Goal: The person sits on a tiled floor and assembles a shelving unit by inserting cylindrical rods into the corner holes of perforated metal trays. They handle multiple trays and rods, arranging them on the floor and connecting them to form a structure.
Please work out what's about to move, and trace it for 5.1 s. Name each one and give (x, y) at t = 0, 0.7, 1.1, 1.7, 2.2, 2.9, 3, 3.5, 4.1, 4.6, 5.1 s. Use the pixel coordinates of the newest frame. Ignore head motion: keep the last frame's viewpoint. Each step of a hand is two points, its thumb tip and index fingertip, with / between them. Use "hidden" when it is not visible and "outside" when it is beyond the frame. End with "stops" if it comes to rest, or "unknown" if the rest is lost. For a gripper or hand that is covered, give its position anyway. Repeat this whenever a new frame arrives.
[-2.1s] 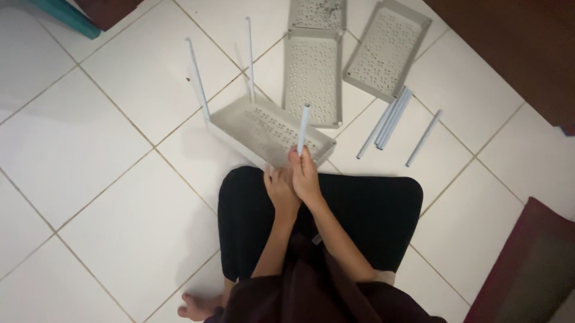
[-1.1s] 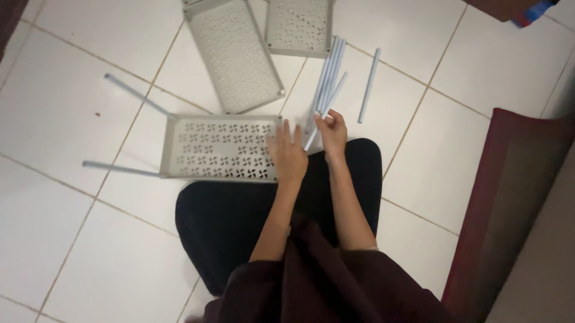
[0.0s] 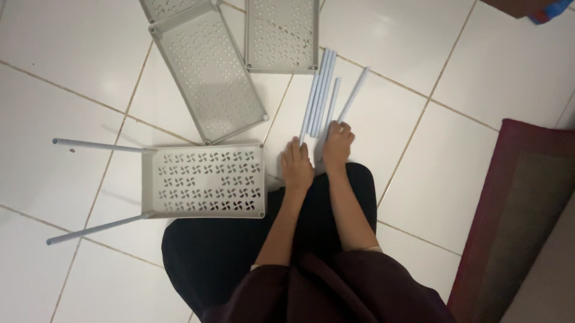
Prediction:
gray perforated tray: (206, 182) (210, 180) (209, 186) (208, 192) (203, 186) (200, 187) (200, 187) (200, 187) (229, 189) (231, 185) (224, 165)
light blue rod: (96, 229) (98, 216) (109, 207) (87, 232) (255, 150) (305, 130) (307, 130) (293, 143) stops
light blue rod: (101, 146) (105, 142) (105, 147) (95, 158) (99, 174) (90, 180) (90, 180) (90, 180) (101, 190) (7, 177) (292, 135)
light blue rod: (351, 99) (326, 134) stops
left hand: (308, 160)/(304, 143) (183, 193)/(148, 203) (183, 188)/(158, 189) (185, 186)/(175, 184) (196, 188)/(176, 184) (284, 169)/(284, 156) (278, 168)/(277, 156) (168, 185)/(152, 176) (180, 176)/(164, 165) (173, 188)/(159, 169) (289, 149)/(292, 135)
right hand: (332, 138)/(332, 124) (241, 170)/(238, 162) (164, 202)/(158, 177) (157, 187)/(156, 185) (275, 134)/(279, 125) (295, 141)/(312, 130) (296, 141)/(313, 130) (228, 153)/(230, 139) (159, 168)/(160, 165) (135, 114)/(125, 107) (302, 133)/(307, 130)

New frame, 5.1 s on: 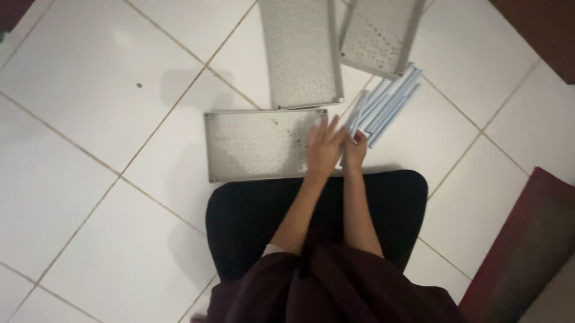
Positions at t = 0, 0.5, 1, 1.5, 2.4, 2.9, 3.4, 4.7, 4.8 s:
gray perforated tray: (266, 144) (257, 146) (218, 140) (146, 143) (90, 213) stops
gray perforated tray: (302, 50) (302, 50) (302, 50) (302, 50) (286, 60) (197, 103) (143, 128) (126, 151) (126, 151)
gray perforated tray: (380, 34) (380, 34) (380, 34) (380, 34) (380, 34) (380, 34) (380, 34) (352, 29) (349, 31)
light blue rod: (354, 126) (331, 119) (318, 141) stops
left hand: (335, 141)/(341, 128) (304, 146)/(307, 133) (246, 160)/(242, 148) (200, 187)/(193, 177) (283, 125)/(282, 115) (214, 177)/(212, 166) (210, 175)/(199, 170) (327, 94)/(328, 91) (326, 94)/(330, 90)
right hand: (348, 128)/(353, 126) (326, 133)/(335, 126) (280, 134)/(286, 125) (197, 169)/(217, 140) (292, 118)/(283, 112) (228, 166)/(219, 160) (213, 177)/(204, 173) (341, 97)/(335, 89) (344, 100)/(337, 90)

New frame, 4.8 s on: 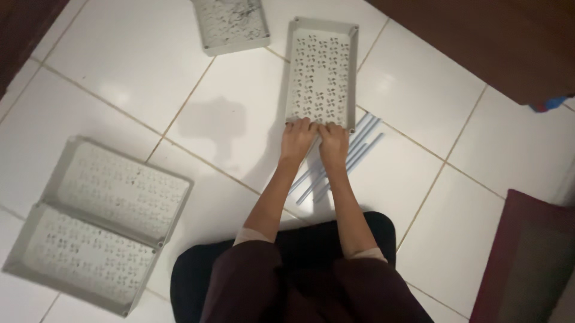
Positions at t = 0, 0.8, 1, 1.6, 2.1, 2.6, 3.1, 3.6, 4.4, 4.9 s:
gray perforated tray: (322, 74) (176, 120) (164, 124) (153, 146) stops
gray perforated tray with black scribbles: (231, 22) (231, 22) (231, 22) (236, 3) (238, 4) (199, 59) (190, 133) stops
left hand: (309, 129)/(312, 125) (219, 174)/(219, 172) (217, 176)/(218, 174) (264, 69)/(247, 47) (260, 84)/(254, 64) (250, 132)/(247, 115) (225, 227)/(204, 211) outside (249, 242)/(234, 229) (241, 203)/(227, 182)
right hand: (326, 133)/(319, 125) (238, 166)/(232, 163) (234, 165)/(228, 162) (267, 72)/(266, 41) (269, 88)/(261, 66) (262, 115)/(249, 102) (262, 186)/(255, 174) (255, 259)/(249, 243) (291, 241)/(285, 230) (261, 178)/(248, 159)

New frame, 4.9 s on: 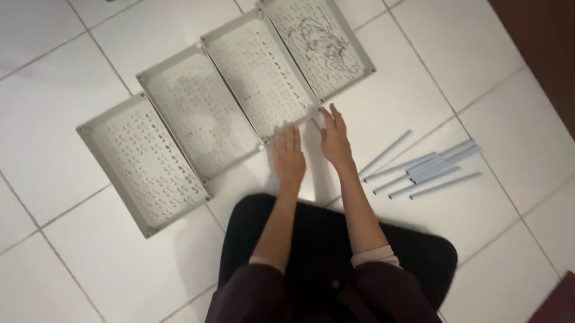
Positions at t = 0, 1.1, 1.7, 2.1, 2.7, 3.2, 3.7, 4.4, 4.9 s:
gray perforated tray with black scribbles: (317, 43) (341, 100) (325, 143) (297, 137) (337, 145) (353, 144) (336, 143) (332, 131) (332, 129)
light blue rod: (385, 154) (385, 154) (385, 154) (385, 154) (385, 154) (416, 149) (403, 159) (378, 158) (389, 179)
left hand: (297, 151)/(294, 126) (295, 138)/(288, 117) (323, 169)/(327, 164) (308, 163)/(310, 159) (335, 181)/(340, 176) (341, 179)/(347, 172) (352, 182)/(358, 179) (346, 179)/(350, 174) (346, 179)/(348, 177)
right hand: (326, 132)/(322, 110) (371, 152)/(375, 152) (364, 174)/(368, 171) (350, 156)/(349, 137) (386, 161)/(389, 158) (397, 172)/(408, 165) (380, 171)/(383, 164) (358, 174)/(364, 168) (359, 178)/(365, 178)

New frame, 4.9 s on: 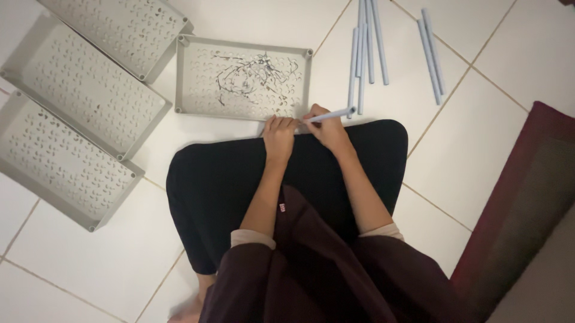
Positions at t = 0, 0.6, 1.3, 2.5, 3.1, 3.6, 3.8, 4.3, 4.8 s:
gray perforated tray with black scribbles: (243, 79) (243, 91) (250, 86) (238, 53) (247, 49) (249, 51) (250, 54) (252, 44) (253, 43)
light blue rod: (327, 116) (317, 118) (317, 125) (276, 113) (212, 113) (211, 115) (211, 116) (174, 78) (173, 81)
light blue rod: (352, 73) (352, 73) (352, 73) (353, 57) (355, 77) (307, 101) (301, 109) (267, 109) (260, 110)
left hand: (294, 127)/(297, 123) (297, 129)/(300, 124) (299, 131)/(303, 129) (306, 117)/(301, 104) (272, 116)/(271, 103) (283, 117)/(287, 111) (282, 120)/(288, 114) (270, 127)/(269, 126) (284, 99)/(275, 77)
right hand: (305, 122)/(312, 119) (307, 122)/(307, 119) (334, 107)/(333, 92) (322, 91)/(331, 82) (317, 90)/(324, 81) (296, 110)/(297, 105) (293, 114)/(292, 111) (301, 116)/(292, 98) (349, 100)/(360, 79)

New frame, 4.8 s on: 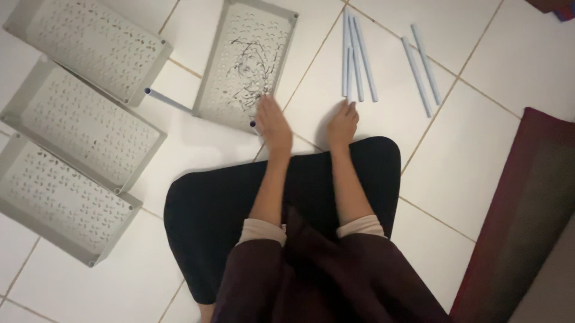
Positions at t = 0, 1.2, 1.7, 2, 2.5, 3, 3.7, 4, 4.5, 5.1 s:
gray perforated tray with black scribbles: (245, 65) (240, 92) (235, 92) (234, 92) (235, 90) (232, 92) (235, 91) (235, 91) (235, 91) (243, 100)
light blue rod: (349, 85) (345, 94) (328, 97) (314, 112) (316, 107) (310, 110) (300, 117) (300, 117) (300, 117) (295, 143)
light blue rod: (345, 54) (345, 54) (345, 54) (345, 54) (345, 54) (345, 54) (345, 54) (345, 54) (339, 49) (358, 60)
light blue rod: (171, 102) (141, 42) (133, 43) (132, 42) (138, 36) (130, 40) (147, 28) (147, 28) (147, 28) (162, 27)
light blue rod: (254, 127) (158, 131) (151, 134) (151, 134) (152, 124) (147, 130) (148, 116) stops
left hand: (277, 115)/(268, 95) (293, 124)/(295, 116) (294, 122)/(297, 120) (294, 121)/(297, 119) (293, 119)/(296, 119) (307, 121)/(306, 107) (291, 135)/(272, 125) (341, 100)/(335, 99) (331, 83)/(326, 82) (302, 112)/(298, 96)
right hand: (340, 113)/(349, 94) (321, 105)/(324, 99) (310, 111)/(312, 104) (307, 115)/(305, 110) (304, 112)/(306, 108) (304, 121)/(305, 118) (325, 105)/(327, 94) (347, 82)/(350, 74) (338, 79)/(340, 76) (335, 85)/(339, 79)

